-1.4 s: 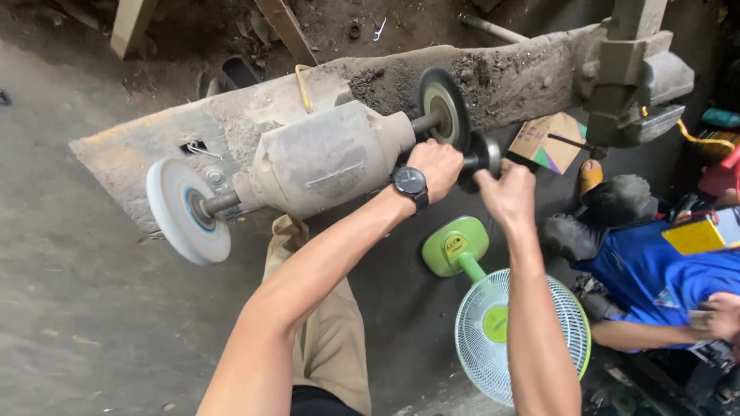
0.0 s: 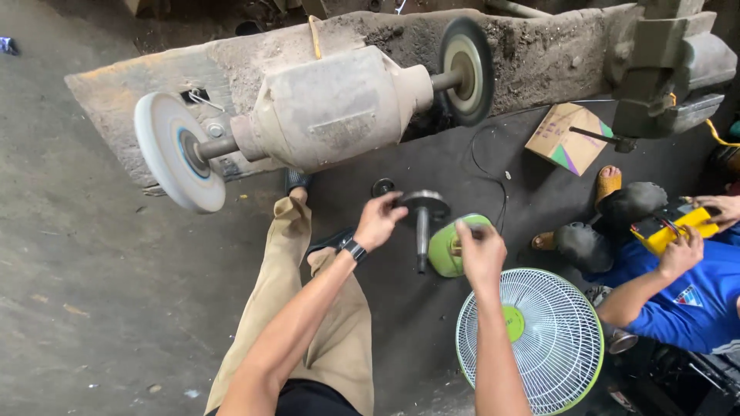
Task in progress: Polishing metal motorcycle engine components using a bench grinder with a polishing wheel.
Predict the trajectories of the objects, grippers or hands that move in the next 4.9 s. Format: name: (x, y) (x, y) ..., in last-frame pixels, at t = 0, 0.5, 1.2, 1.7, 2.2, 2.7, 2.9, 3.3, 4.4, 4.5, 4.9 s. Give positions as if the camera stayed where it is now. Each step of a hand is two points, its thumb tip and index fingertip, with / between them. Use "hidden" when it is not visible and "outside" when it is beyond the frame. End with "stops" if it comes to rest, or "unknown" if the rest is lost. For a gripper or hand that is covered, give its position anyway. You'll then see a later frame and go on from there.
steel crankshaft half (disc with shaft): (423, 210) (452, 148) (446, 146) (463, 152) (494, 162) (476, 196) (491, 204) (497, 152) (489, 178) (481, 167) (491, 155)
left hand: (405, 210)/(404, 195) (434, 149)/(428, 145) (435, 156)/(429, 160) (449, 154)/(442, 155) (477, 158)/(469, 148) (434, 189)/(453, 166) (457, 198)/(476, 176) (460, 151)/(472, 156) (461, 171)/(473, 171) (452, 168)/(467, 166) (458, 155)/(472, 158)
right hand: (446, 227)/(454, 228) (449, 144)/(451, 149) (449, 143)/(458, 152) (471, 143)/(473, 151) (499, 164)/(491, 167) (477, 220)/(470, 212) (489, 225)/(494, 204) (473, 155)/(490, 147) (462, 195)/(478, 176) (457, 177)/(465, 168) (467, 163)/(478, 159)

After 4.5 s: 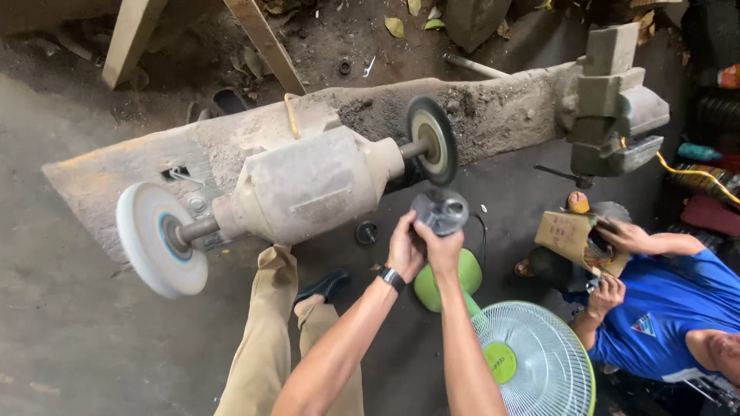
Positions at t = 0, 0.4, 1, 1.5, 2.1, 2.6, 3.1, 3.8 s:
steel crankshaft half (disc with shaft): (441, 211) (449, 200) (436, 227) (438, 191) (419, 202) (463, 192) (430, 215) (246, 390)
left hand: (414, 214)/(429, 210) (420, 199)/(433, 201) (405, 223)/(420, 218) (430, 191)/(431, 191) (428, 230)/(420, 207) (454, 216)/(453, 199) (429, 240)/(423, 214) (226, 400)/(239, 376)
right hand: (419, 223)/(426, 214) (426, 210)/(436, 205) (462, 225)/(446, 225) (468, 183)/(444, 175) (429, 211)/(427, 195) (452, 198)/(465, 183) (431, 229)/(437, 207) (282, 231)/(278, 228)

